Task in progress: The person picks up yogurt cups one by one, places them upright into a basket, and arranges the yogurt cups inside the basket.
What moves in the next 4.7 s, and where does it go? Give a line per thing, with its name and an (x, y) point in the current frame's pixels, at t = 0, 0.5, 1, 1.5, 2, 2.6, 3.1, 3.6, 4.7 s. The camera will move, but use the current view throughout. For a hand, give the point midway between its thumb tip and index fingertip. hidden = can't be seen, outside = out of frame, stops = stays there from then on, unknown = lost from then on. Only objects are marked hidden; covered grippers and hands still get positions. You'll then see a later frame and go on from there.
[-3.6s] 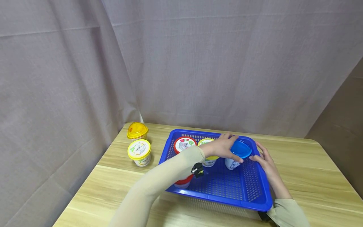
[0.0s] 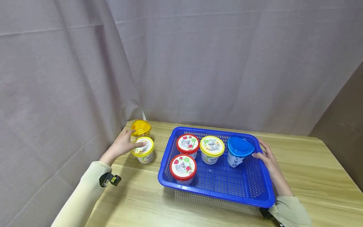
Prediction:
yogurt cup with yellow-rimmed white lid: (143, 150) (143, 150) (145, 150) (144, 149) (144, 150) (146, 148) (145, 141) (146, 132) hidden
left hand: (146, 136) (149, 141) (150, 144) (150, 145) (149, 146) (151, 145) (149, 138) (152, 129) unknown

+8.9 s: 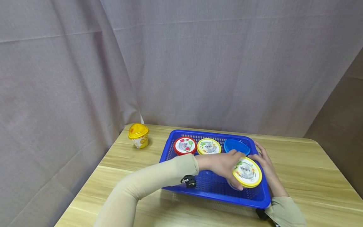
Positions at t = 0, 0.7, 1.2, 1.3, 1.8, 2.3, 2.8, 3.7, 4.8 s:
yogurt cup with yellow-rimmed white lid: (245, 173) (243, 175) (242, 177) (241, 178) stops
left hand: (250, 171) (248, 172) (247, 174) (246, 175) (245, 175) (244, 176) stops

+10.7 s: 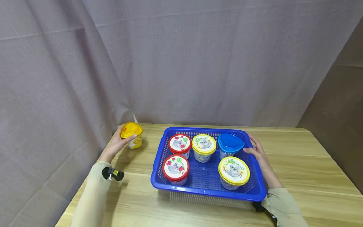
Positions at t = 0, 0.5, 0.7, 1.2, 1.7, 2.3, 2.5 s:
yogurt cup with yellow triangular lid: (133, 134) (134, 130) (136, 127) (143, 123) (154, 122) (166, 126) hidden
left hand: (138, 129) (137, 124) (139, 121) (147, 117) (157, 117) (169, 121) unknown

